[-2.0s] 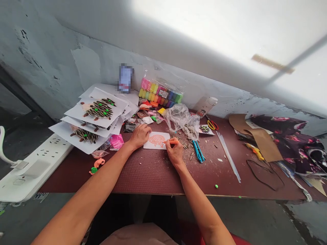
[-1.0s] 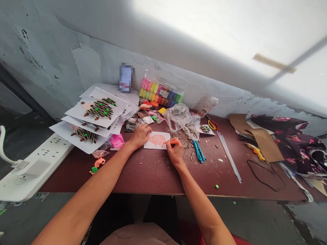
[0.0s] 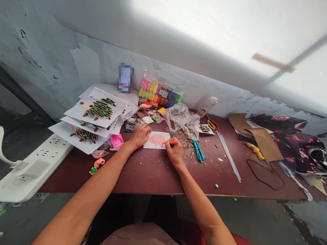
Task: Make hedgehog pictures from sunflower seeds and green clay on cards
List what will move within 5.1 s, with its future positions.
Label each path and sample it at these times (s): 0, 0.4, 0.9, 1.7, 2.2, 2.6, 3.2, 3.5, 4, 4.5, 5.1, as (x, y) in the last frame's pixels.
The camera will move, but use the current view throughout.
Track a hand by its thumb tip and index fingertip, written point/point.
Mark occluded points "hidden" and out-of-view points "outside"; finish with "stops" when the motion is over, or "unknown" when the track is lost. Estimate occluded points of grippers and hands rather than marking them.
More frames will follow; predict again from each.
orange marker: (171, 142) (171, 142) (173, 142) (172, 142) (177, 138) (178, 137) hidden hidden hidden hidden hidden
left hand: (147, 132)/(151, 133) (147, 132)/(151, 133) (147, 132)/(151, 133) (147, 131)/(151, 133) (147, 132)/(150, 133) (146, 131)/(149, 132) (142, 128)/(145, 129) (143, 130)/(146, 130) (142, 128)/(146, 128) (141, 128)/(145, 122) (144, 129)/(147, 127)
right hand: (167, 141)/(167, 145) (167, 141)/(167, 145) (169, 140)/(170, 144) (168, 140)/(168, 145) (173, 136)/(171, 137) (175, 136)/(175, 130) (173, 140)/(171, 135) (173, 141)/(172, 137) (176, 140)/(173, 137) (175, 140)/(170, 137) (175, 135)/(170, 135)

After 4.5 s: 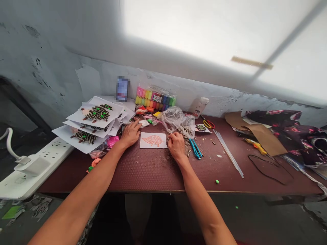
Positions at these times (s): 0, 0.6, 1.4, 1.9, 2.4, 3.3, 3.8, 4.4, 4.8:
small bag of peach clay: (150, 110) (150, 110) (150, 110) (150, 110) (150, 110) (150, 110) (150, 110) (142, 110) (143, 110)
left hand: (138, 131)/(142, 125) (141, 132)/(144, 130) (142, 130)/(146, 127) (148, 126)/(153, 126) (146, 135)/(150, 135) (148, 134)/(149, 129) (146, 129)/(149, 125) (147, 132)/(151, 125) (151, 138)/(153, 128)
right hand: (171, 139)/(167, 137) (170, 134)/(166, 134) (164, 131)/(160, 129) (159, 133)/(155, 132) (157, 134)/(153, 134) (160, 132)/(158, 133) (157, 125)/(155, 124) (148, 113)/(144, 107) (147, 110)/(143, 104)

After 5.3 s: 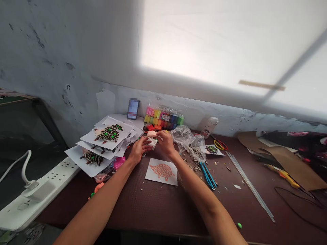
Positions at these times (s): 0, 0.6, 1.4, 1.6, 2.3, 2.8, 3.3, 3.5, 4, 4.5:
small bag of peach clay: (152, 135) (155, 149) (156, 151) stops
left hand: (146, 136)/(151, 140) (160, 149)/(159, 147) (161, 151)/(159, 149) (161, 152)/(159, 150) (162, 151)/(159, 152) (162, 152)/(159, 152) (163, 154)/(160, 153) stops
right hand: (157, 136)/(155, 136) (162, 147)/(160, 151) (162, 151)/(160, 155) (162, 152)/(160, 155) (162, 154)/(160, 156) (162, 155)/(160, 156) (162, 156)/(162, 157) (161, 157)/(163, 158) (164, 154)/(165, 155) (160, 155)/(160, 151)

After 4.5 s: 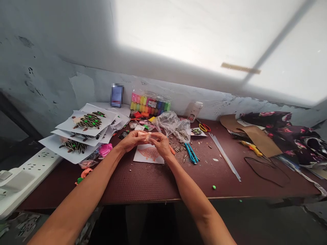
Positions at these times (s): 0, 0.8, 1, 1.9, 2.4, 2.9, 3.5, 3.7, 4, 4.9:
white card with orange hedgehog drawing: (149, 153) (149, 153) (149, 153) (149, 153) (149, 153) (149, 153) (148, 154) (148, 143) (151, 144) (151, 145)
small bag of peach clay: (145, 136) (142, 136) (142, 136) (141, 136) (137, 131) (135, 130) (129, 131) stops
small piece of peach clay: hidden hidden hidden hidden (158, 132) (153, 137) (155, 137) (153, 137) (150, 142) (146, 147)
left hand: (148, 137)/(148, 135) (150, 137)/(147, 136) (149, 136)/(147, 135) (149, 139)/(143, 136) (144, 131)/(138, 130) (140, 135)/(143, 133) (140, 142)/(142, 143) (138, 138)/(139, 139) (140, 140)/(142, 142) (140, 141)/(143, 142)
right hand: (148, 138)/(148, 135) (147, 139)/(146, 139) (147, 138)/(146, 140) (146, 139)/(146, 142) (158, 132)/(157, 133) (154, 137)/(153, 139) (156, 137)/(154, 139) (153, 137)/(153, 138) (150, 142)/(150, 142) (148, 145)/(145, 147)

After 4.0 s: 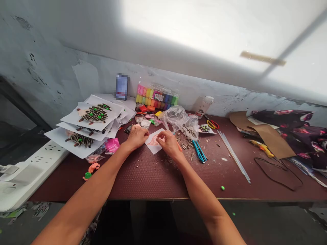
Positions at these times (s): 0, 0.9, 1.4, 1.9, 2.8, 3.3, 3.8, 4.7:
small piece of peach clay: (157, 138) (153, 143) (152, 143) stops
right hand: (157, 139)/(157, 139) (154, 141)/(152, 143) (156, 147)/(152, 148) (157, 147)/(150, 148) (154, 147)/(149, 149) (153, 147)/(146, 146) (152, 147)/(150, 149) (155, 147)/(148, 144)

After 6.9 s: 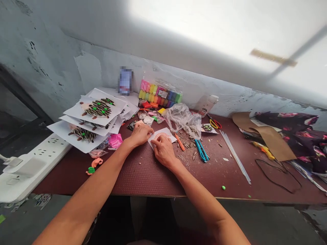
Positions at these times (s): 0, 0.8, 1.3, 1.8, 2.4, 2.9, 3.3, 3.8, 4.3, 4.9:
right hand: (156, 145)/(150, 143) (156, 144)/(150, 142) (155, 146)/(153, 147) (154, 147)/(149, 147) (154, 146)/(149, 143) (154, 146)/(148, 143) (155, 145)/(150, 142) (152, 146)/(149, 145) (161, 142)/(157, 142) (157, 145)/(157, 147)

